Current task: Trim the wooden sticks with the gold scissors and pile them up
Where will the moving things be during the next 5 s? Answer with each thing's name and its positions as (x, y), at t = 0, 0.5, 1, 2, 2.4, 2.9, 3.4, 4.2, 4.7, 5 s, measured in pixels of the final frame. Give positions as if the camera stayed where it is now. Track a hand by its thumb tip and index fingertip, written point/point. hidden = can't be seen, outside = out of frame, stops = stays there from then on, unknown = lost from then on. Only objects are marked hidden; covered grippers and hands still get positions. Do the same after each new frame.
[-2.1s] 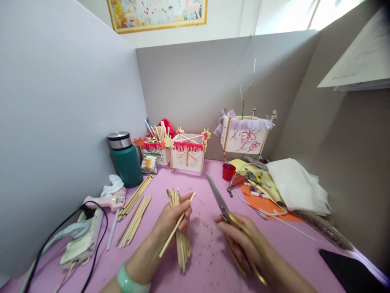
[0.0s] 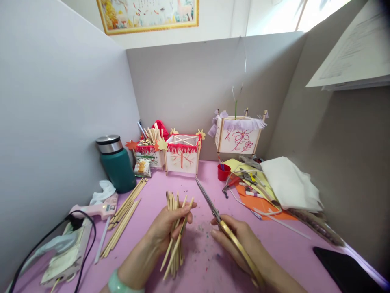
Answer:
gold-handled scissors: (222, 225) (216, 226) (215, 228) (215, 230) (213, 228) (215, 228) (217, 226) (215, 228) stops
bundle of wooden sticks: (174, 233) (174, 232) (176, 234) (178, 236) (178, 235) (179, 236) stops
single wooden stick: (179, 239) (172, 245) (167, 246) (171, 251) (173, 247) (177, 249) (176, 244) (173, 247) (174, 250) (178, 251)
left hand: (191, 207)/(194, 207) (187, 207)/(186, 208) (190, 208)/(188, 219) (192, 208)/(190, 222) (191, 211)/(190, 222) (194, 211)/(192, 225) (192, 207)/(194, 209) (191, 208)/(191, 221) (193, 212)/(192, 224) (194, 214)/(193, 226)
right hand: (213, 232)/(213, 228) (217, 229)/(215, 218) (219, 232)/(213, 216) (219, 231)/(215, 223) (219, 232)/(213, 214) (223, 232)/(214, 220) (219, 227)/(214, 222) (213, 232)/(212, 219) (211, 233)/(213, 213) (216, 232)/(213, 212)

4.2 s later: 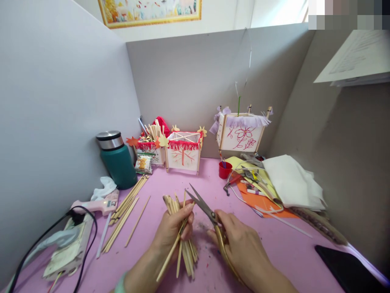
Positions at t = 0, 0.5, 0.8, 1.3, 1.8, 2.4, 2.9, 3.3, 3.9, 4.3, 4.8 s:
gold-handled scissors: (217, 225) (217, 225) (216, 226) (218, 225) (217, 226) (222, 220) (213, 233) (210, 246) (207, 245) (239, 220) (259, 203)
bundle of wooden sticks: (181, 234) (182, 234) (182, 235) (184, 236) (183, 235) (181, 235) (178, 236) (176, 232) (173, 225) (171, 224) (179, 233)
single wooden stick: (174, 243) (176, 246) (180, 247) (180, 251) (179, 248) (175, 234) (176, 234) (178, 237) (183, 237) (198, 210) (212, 206)
left hand: (193, 205)/(193, 217) (195, 209)/(194, 221) (196, 211)/(194, 223) (198, 211)/(196, 221) (197, 210)/(196, 225) (191, 203)/(191, 206) (187, 205)/(186, 211) (182, 201)/(181, 201) (178, 198)/(175, 199) (176, 195)/(171, 195) (188, 203)/(189, 205)
right hand: (215, 229)/(214, 216) (212, 230)/(215, 210) (217, 229)/(215, 209) (224, 228)/(217, 221) (225, 231)/(215, 216) (219, 223)/(218, 223) (208, 238)/(207, 236) (194, 260)/(192, 246) (189, 267)/(191, 248) (222, 218)/(223, 208) (242, 200)/(242, 193)

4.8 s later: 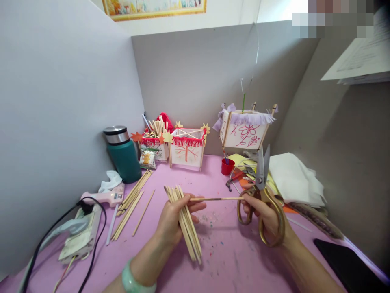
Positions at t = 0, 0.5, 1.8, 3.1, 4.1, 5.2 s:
gold-handled scissors: (261, 197) (242, 209) (221, 217) stops
bundle of wooden sticks: (185, 223) (197, 242) (187, 227) (187, 226) (191, 228) (189, 229)
single wooden stick: (216, 199) (204, 247) (187, 230) (187, 230) (191, 235) (186, 237)
left hand: (193, 196)/(194, 198) (220, 223)/(227, 223) (201, 201)/(200, 209) (201, 201)/(200, 207) (206, 207)/(202, 218) (204, 207)/(201, 208)
right hand: (245, 193)/(245, 188) (228, 208)/(225, 200) (226, 219)/(219, 204) (228, 219)/(220, 201) (229, 218)/(221, 202) (225, 217)/(222, 217)

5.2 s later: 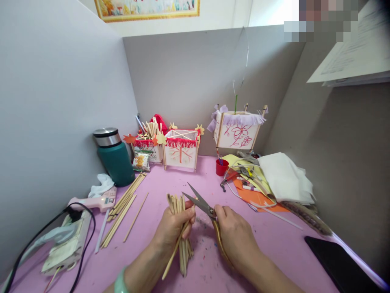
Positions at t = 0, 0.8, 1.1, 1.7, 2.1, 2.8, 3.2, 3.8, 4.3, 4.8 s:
single wooden stick: (178, 242) (179, 233) (181, 235) (183, 237) (182, 240) (182, 240) (182, 240) (180, 241) (180, 235) (179, 239)
left hand: (197, 209)/(194, 211) (193, 203)/(194, 195) (195, 206)/(193, 215) (197, 206)/(194, 215) (198, 208)/(194, 215) (197, 207)/(195, 212) (197, 207)/(194, 216) (195, 206)/(195, 205) (192, 204)/(194, 197) (196, 205)/(193, 211)
right hand: (219, 219)/(216, 218) (213, 217)/(214, 203) (219, 219)/(213, 203) (219, 220)/(213, 203) (219, 219)/(212, 205) (216, 218)/(212, 211) (219, 221)/(212, 203) (215, 218)/(214, 217) (218, 216)/(214, 212) (219, 220)/(212, 208)

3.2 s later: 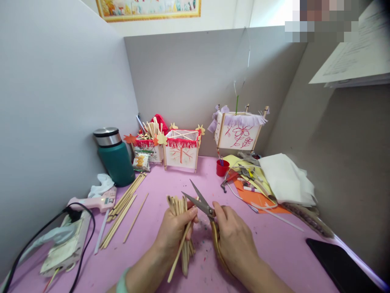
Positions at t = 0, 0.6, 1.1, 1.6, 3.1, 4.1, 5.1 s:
left hand: (198, 208)/(195, 217) (196, 207)/(196, 206) (193, 204)/(195, 198) (197, 206)/(194, 212) (192, 204)/(193, 197) (194, 207)/(191, 217) (194, 205)/(194, 204)
right hand: (220, 222)/(213, 204) (216, 219)/(214, 218) (219, 217)/(215, 213) (220, 222)/(213, 209) (210, 229)/(210, 207) (220, 223)/(211, 203) (216, 221)/(212, 218)

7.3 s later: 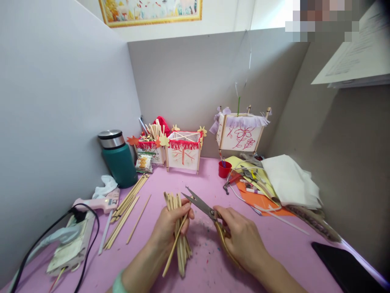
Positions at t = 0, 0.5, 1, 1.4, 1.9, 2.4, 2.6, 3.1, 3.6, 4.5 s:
gold-handled scissors: (217, 220) (217, 224) (224, 226) (224, 227) (223, 224) (225, 226) (224, 225) (223, 227) (226, 224) (217, 218)
bundle of wooden sticks: (179, 232) (177, 232) (176, 228) (178, 231) (155, 202) (175, 206) (166, 212) (145, 208) (167, 203) (175, 211)
single wooden stick: (139, 219) (139, 219) (139, 219) (139, 219) (139, 219) (139, 219) (139, 219) (154, 222) (172, 226) (172, 225)
left hand: (190, 204)/(190, 202) (191, 206)/(192, 205) (188, 206)/(190, 195) (189, 205)/(194, 202) (171, 183)/(167, 196) (189, 206)/(182, 209) (185, 199)/(180, 204) (150, 207)/(150, 206) (179, 202)/(180, 207) (188, 199)/(190, 194)
right hand: (223, 226)/(213, 211) (219, 226)/(217, 228) (216, 216)/(210, 229) (214, 217)/(210, 228) (215, 217)/(210, 228) (213, 219)/(210, 229) (213, 219)/(210, 229) (212, 221)/(210, 230) (215, 218)/(209, 223) (224, 225)/(214, 207)

